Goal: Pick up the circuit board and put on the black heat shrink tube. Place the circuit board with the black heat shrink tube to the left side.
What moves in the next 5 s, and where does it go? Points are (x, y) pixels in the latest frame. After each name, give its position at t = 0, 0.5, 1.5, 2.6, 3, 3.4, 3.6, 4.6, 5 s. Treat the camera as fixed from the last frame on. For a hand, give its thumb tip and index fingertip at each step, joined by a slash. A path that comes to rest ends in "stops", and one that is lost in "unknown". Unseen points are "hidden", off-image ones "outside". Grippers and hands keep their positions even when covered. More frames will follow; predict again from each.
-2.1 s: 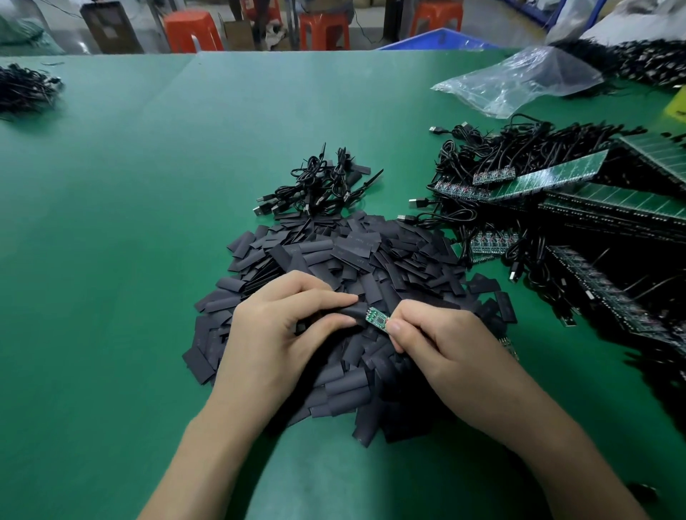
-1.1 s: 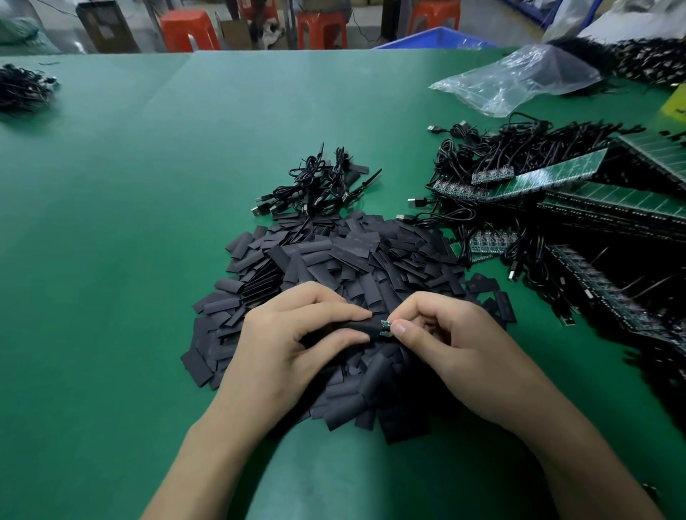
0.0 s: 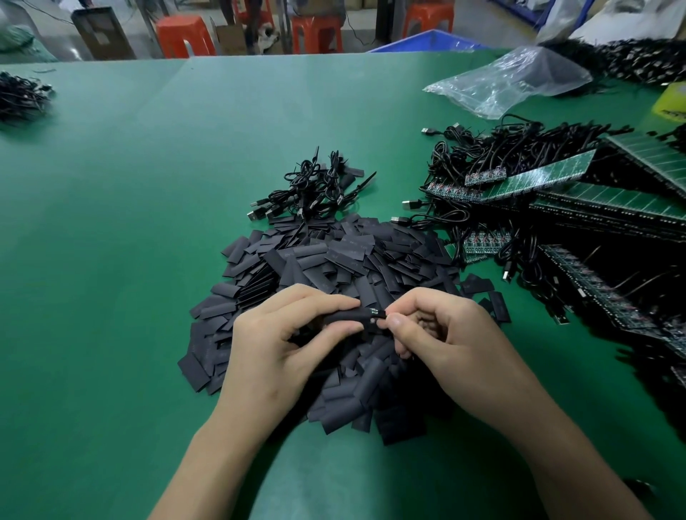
small circuit board with black cable: (371, 315) (366, 319) (361, 300) (315, 110) (302, 154) hidden hidden hidden hidden
black heat shrink tube: (353, 317) (356, 319) (357, 296) (314, 106) (302, 151) hidden hidden hidden hidden
small circuit board with black cable: (502, 353) (502, 353) (502, 353) (502, 353) (502, 353) (511, 353) (517, 353) (394, 273) (411, 279)
left hand: (352, 321)/(352, 300) (355, 323)/(354, 301) (348, 303)/(340, 277) (310, 280)/(323, 285) (317, 288)/(335, 273) (318, 284)/(340, 279) (305, 280)/(325, 278) (359, 292)/(352, 297) (372, 295)/(353, 282)
right hand: (388, 318)/(387, 334) (381, 325)/(383, 339) (379, 320)/(378, 338) (322, 133)/(330, 130) (374, 185)/(384, 199) (487, 353)/(519, 355) (513, 355)/(529, 363) (401, 271)/(400, 272) (399, 284)/(400, 275)

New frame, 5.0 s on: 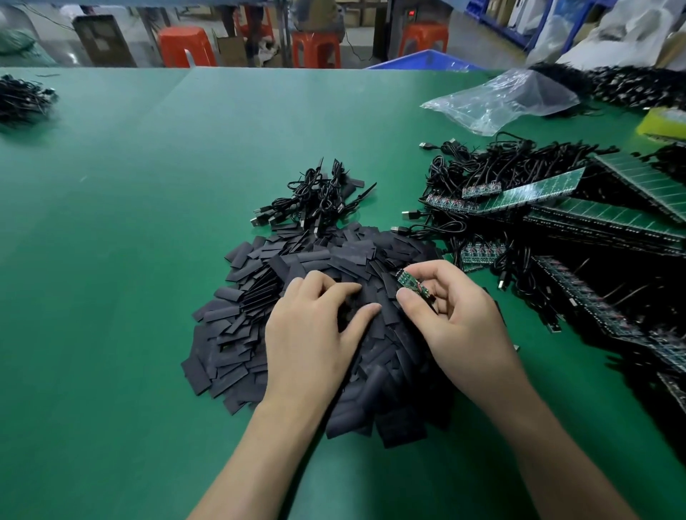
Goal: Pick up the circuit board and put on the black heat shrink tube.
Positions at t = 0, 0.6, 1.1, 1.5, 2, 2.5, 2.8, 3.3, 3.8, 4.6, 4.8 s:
small circuit board with black cable: (414, 285) (403, 294) (405, 310) (390, 303) (379, 322) (382, 328) (386, 332) (390, 333) (388, 336) (383, 331) (383, 332)
black heat shrink tube: hidden hidden (363, 318) (356, 305) (358, 319) (361, 328) (365, 334) (374, 336) (375, 339) (374, 334) (374, 334)
left hand: (373, 301)/(355, 289) (334, 295)/(334, 309) (371, 322)/(364, 293) (352, 313)/(352, 293) (360, 322)/(357, 303) (365, 332)/(363, 313) (369, 336)/(367, 317) (370, 340)/(371, 317) (375, 342)/(376, 321) (369, 335)/(373, 313) (370, 335)/(373, 315)
right hand: (401, 291)/(402, 282) (389, 302)/(391, 292) (384, 306)/(381, 318) (398, 307)/(394, 309) (382, 323)/(385, 327) (397, 332)/(395, 324) (397, 334)/(393, 337) (392, 338)/(395, 344) (390, 340)/(387, 344) (387, 333)/(392, 346) (387, 333)/(389, 345)

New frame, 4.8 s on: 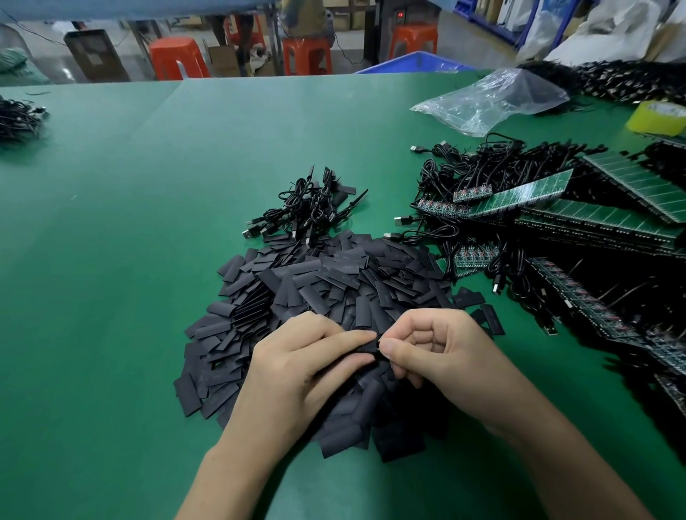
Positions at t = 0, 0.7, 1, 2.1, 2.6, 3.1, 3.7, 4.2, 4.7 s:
small circuit board with black cable: (375, 345) (368, 337) (367, 339) (368, 325) (369, 328) (367, 335) (366, 339) (365, 352) (366, 352)
black heat shrink tube: (367, 346) (360, 337) (356, 339) (361, 325) (365, 331) (365, 337) (363, 341) (364, 353) (365, 353)
left hand: (363, 348)/(365, 327) (350, 332)/(367, 324) (354, 338)/(366, 321) (337, 325)/(358, 307) (360, 343)/(362, 320) (357, 340)/(361, 328) (366, 352)/(363, 329) (371, 364)/(360, 355) (372, 364)/(372, 347)
right hand: (380, 344)/(383, 357) (381, 335)/(377, 333) (378, 337)/(376, 335) (389, 323)/(384, 324) (390, 323)/(383, 318) (383, 325)/(379, 322) (379, 334)/(375, 335) (373, 348)/(370, 349) (374, 347)/(372, 347)

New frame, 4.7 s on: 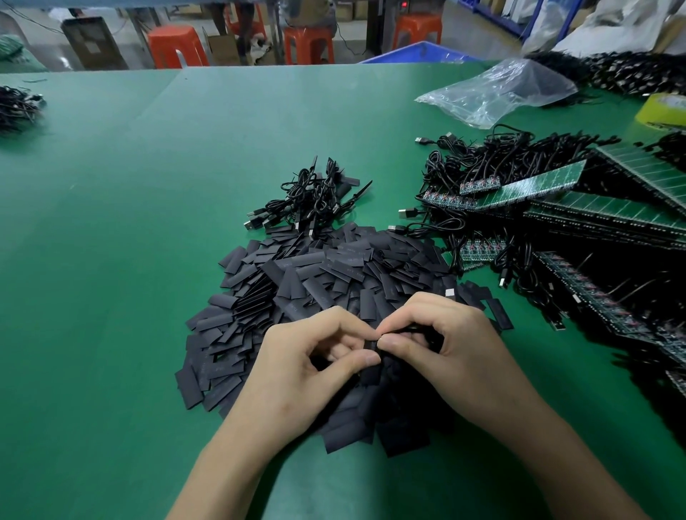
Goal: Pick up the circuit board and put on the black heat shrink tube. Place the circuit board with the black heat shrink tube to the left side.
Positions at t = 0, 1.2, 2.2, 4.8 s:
small circuit board with black cable: (372, 345) (339, 110) hidden hidden
black heat shrink tube: (371, 346) (335, 109) hidden hidden
green circuit board strip with cables: (531, 187) (531, 187) (531, 187) (634, 168)
left hand: (377, 358)/(379, 340) (343, 323)/(355, 302) (393, 300)/(407, 290) (635, 197)/outside
right hand: (380, 340)/(378, 340) (367, 121)/(365, 138) (460, 254)/(453, 250) unknown

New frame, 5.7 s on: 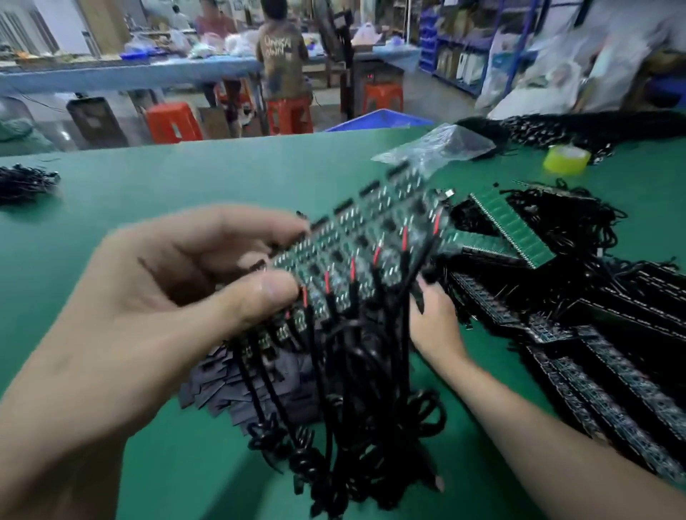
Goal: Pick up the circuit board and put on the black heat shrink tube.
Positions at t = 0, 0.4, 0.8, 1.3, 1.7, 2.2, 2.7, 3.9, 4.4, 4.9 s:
green circuit board strip with cables: hidden hidden (296, 325) (226, 275) (215, 260) (233, 266) (248, 277) (301, 257) (330, 299) (358, 330)
loose black cable: hidden (395, 318) (384, 338) (358, 276) (385, 296) (380, 397) (429, 389) (409, 361) stops
right hand: (408, 288)/(398, 274) (409, 264)/(393, 267) (397, 269)/(378, 272) (443, 181)/(429, 187) (416, 199)/(401, 208) (394, 290)/(372, 298) (497, 262)/(467, 266) (458, 364)/(466, 391) (358, 301)/(354, 270) (394, 353)/(402, 299)

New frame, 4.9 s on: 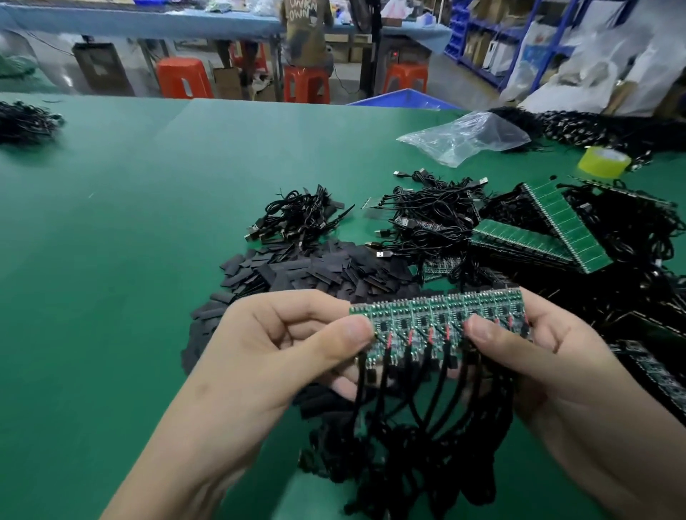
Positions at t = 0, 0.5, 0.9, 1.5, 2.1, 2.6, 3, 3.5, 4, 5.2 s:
green circuit board strip with cables: (437, 325) (407, 329) (384, 325) (379, 328) (396, 333) stops
small circuit board with black cable: (360, 322) (374, 331) (359, 329) (354, 334) (337, 302) (436, 226) (375, 272) (327, 308) (342, 293) (352, 295)
left hand: (362, 335)/(362, 347) (383, 327)/(388, 328) (362, 331)/(364, 331) (358, 333)/(361, 334) (346, 309)/(338, 309) (294, 291)/(301, 284) (302, 318)/(295, 295) (310, 303)/(305, 283) (315, 304)/(317, 316) (319, 311)/(318, 291)
right hand: (466, 355)/(451, 291) (392, 325)/(392, 315) (362, 328)/(372, 332) (360, 338)/(366, 336) (359, 328)/(357, 307) (400, 254)/(381, 253) unknown

